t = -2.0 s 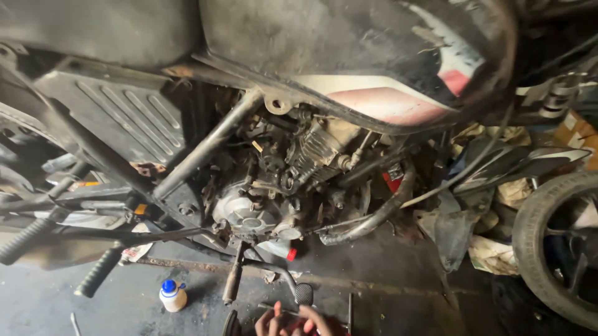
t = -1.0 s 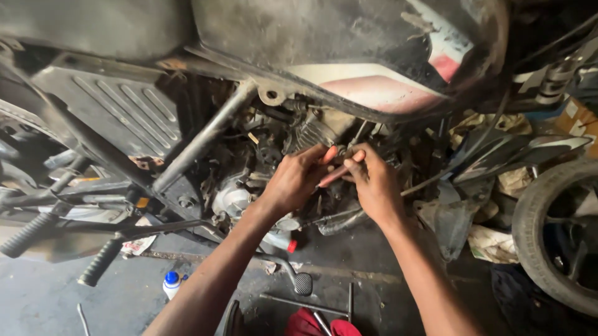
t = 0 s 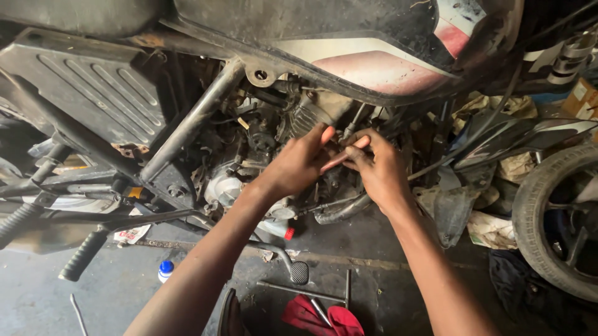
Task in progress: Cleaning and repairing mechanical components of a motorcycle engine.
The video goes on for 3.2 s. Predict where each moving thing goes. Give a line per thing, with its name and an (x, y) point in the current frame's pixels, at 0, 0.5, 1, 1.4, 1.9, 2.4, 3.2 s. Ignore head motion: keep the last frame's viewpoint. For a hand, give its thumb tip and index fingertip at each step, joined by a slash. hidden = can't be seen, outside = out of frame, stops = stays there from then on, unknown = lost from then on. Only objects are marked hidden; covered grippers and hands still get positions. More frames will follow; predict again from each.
left hand: (337, 155)/(324, 142) (347, 159)/(335, 163) (330, 162)/(333, 163) (332, 162)/(330, 149) (327, 171)/(316, 153) (328, 163)/(295, 135) (343, 177)/(331, 155)
right hand: (349, 149)/(348, 146) (346, 145)/(347, 139) (330, 154)/(309, 130) (315, 139)/(327, 129) (339, 156)/(341, 131) (309, 145)/(306, 128) (335, 178)/(351, 158)

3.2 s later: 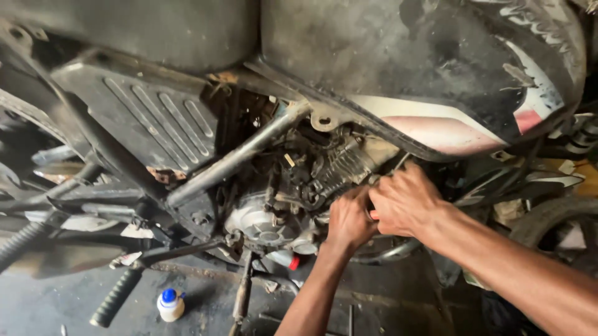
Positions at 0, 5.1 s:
left hand: (384, 214)/(373, 190) outside/(286, 334)

